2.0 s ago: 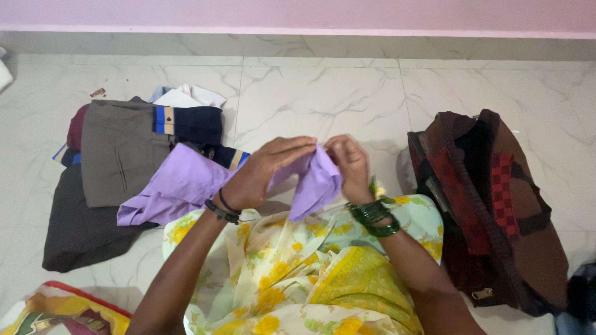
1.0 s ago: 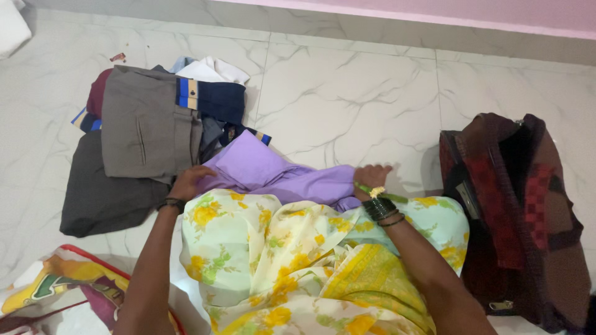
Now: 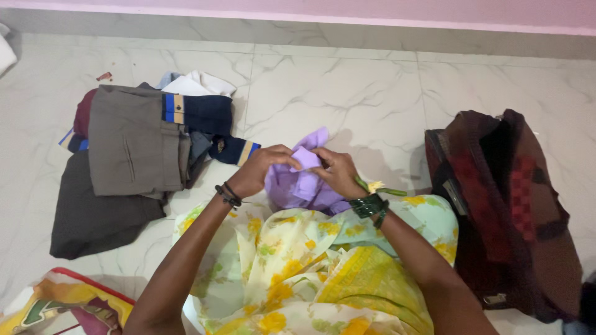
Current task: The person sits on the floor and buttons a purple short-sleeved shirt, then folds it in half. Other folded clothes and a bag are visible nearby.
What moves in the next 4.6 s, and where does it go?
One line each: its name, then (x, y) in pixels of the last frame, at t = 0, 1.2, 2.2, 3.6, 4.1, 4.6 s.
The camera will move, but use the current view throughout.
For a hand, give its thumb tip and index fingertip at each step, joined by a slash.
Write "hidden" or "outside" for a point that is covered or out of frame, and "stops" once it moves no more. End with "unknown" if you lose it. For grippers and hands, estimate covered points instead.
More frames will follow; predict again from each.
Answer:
purple short-sleeved shirt: (303, 181) (302, 169) (310, 171) (368, 54) (347, 102) (339, 114)
left hand: (268, 179)/(296, 169) (282, 201)/(325, 175) (285, 184)/(322, 171) (80, 100)/(119, 52) (54, 73)/(95, 38) (42, 25)/(70, 9)
right hand: (309, 168)/(309, 153) (329, 169)/(324, 164) (344, 152)/(335, 151) (561, 34)/(564, 35) outside outside

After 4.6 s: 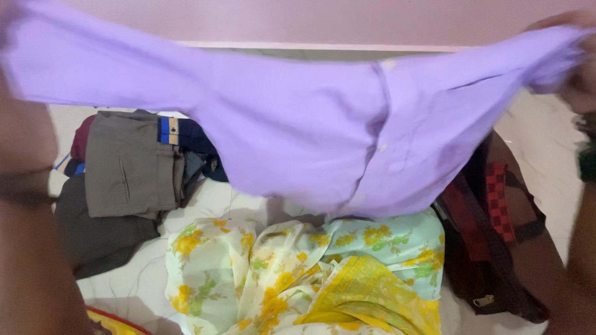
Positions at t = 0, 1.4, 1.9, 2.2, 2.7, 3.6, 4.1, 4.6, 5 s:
left hand: (47, 57)/(72, 41) (269, 200)/(278, 190) (290, 202)/(300, 194) (292, 203)/(302, 199) (299, 200)/(314, 188) (305, 190)/(318, 181) stops
right hand: (547, 27)/(541, 15) (342, 187)/(342, 185) (307, 192)/(309, 185) (317, 182)/(317, 175) (319, 176)/(321, 174) (321, 177)/(323, 173) (321, 174)/(323, 173) (320, 175)/(322, 172) (316, 175)/(316, 171)

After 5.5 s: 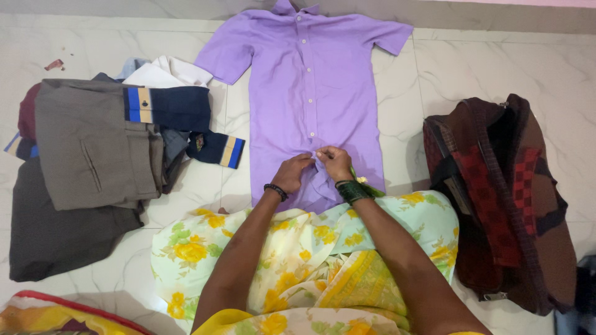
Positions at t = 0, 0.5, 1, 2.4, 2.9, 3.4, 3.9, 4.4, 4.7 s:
left hand: (297, 175)/(313, 162) (297, 173)/(313, 163) (297, 172)/(313, 164) (298, 174)/(316, 162) (296, 170)/(314, 158) (298, 174)/(314, 159) (299, 175)/(314, 161) (289, 185)/(290, 181) (288, 201)/(291, 201)
right hand: (316, 153)/(318, 151) (315, 153)/(317, 152) (317, 155)/(319, 154) (312, 153)/(314, 150) (314, 152)/(315, 149) (318, 152)/(317, 151) (318, 153)/(318, 153) (327, 168)/(331, 161) (318, 172)/(331, 166)

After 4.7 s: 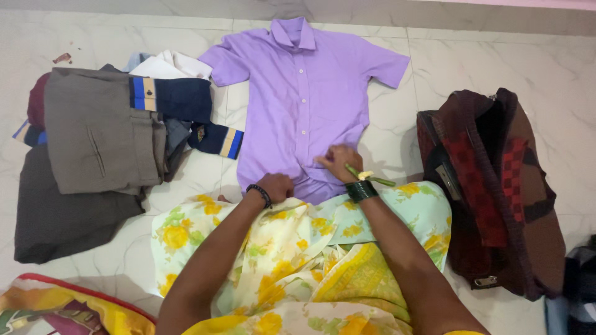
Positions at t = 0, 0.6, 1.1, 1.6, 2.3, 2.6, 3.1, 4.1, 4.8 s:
left hand: (285, 195)/(289, 195) (294, 182)/(306, 172) (295, 172)/(310, 161) (297, 174)/(311, 161) (296, 176)/(309, 160) (297, 177)/(309, 160) (297, 175)/(309, 158) (294, 170)/(309, 156) (298, 170)/(313, 151)
right hand: (315, 166)/(328, 160) (310, 165)/(310, 162) (314, 156)/(316, 155) (312, 155)/(312, 153) (309, 155)/(311, 152) (311, 156)/(314, 154) (315, 154)/(315, 153) (315, 150)/(313, 149) (315, 151)/(316, 148)

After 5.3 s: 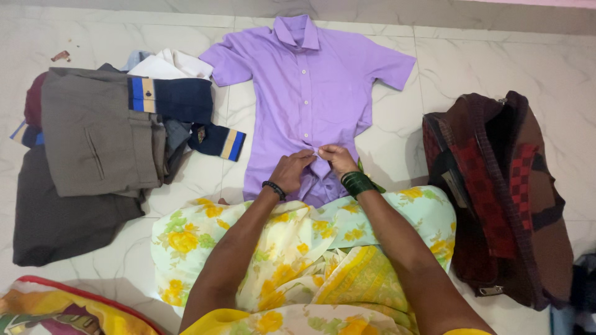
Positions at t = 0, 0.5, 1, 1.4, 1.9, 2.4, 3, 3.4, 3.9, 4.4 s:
purple short-sleeved shirt: (307, 106) (307, 106) (307, 108) (307, 115) stops
left hand: (296, 175)/(313, 157) (297, 174)/(311, 158) (285, 175)/(296, 162) (283, 191)/(288, 179) (299, 194)/(306, 178) (304, 183)/(312, 164) (298, 177)/(313, 160) stops
right hand: (319, 152)/(318, 150) (320, 152)/(318, 153) (318, 164)/(324, 148) (337, 171)/(332, 164) (311, 172)/(312, 166) (315, 163)/(316, 161) (317, 155)/(318, 152) (313, 155)/(313, 152) (313, 153)/(314, 153) (318, 153)/(317, 151)

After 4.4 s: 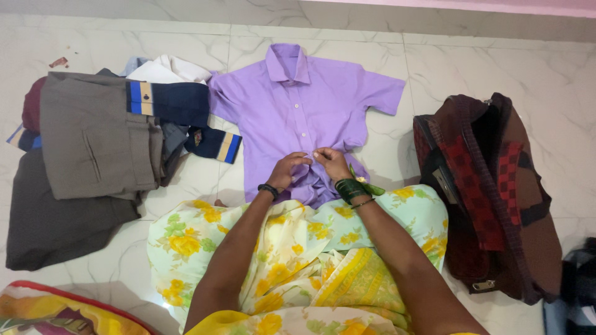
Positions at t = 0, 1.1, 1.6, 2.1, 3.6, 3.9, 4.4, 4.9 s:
purple short-sleeved shirt: (303, 121) (303, 121) (302, 120) (303, 121) (308, 141) stops
right hand: (314, 155)/(313, 153) (314, 153)/(315, 153) (326, 147)/(328, 145) (320, 162)/(325, 145) (315, 160)/(316, 158) (316, 156)/(318, 155) (310, 158)/(311, 157) (313, 154)/(314, 152)

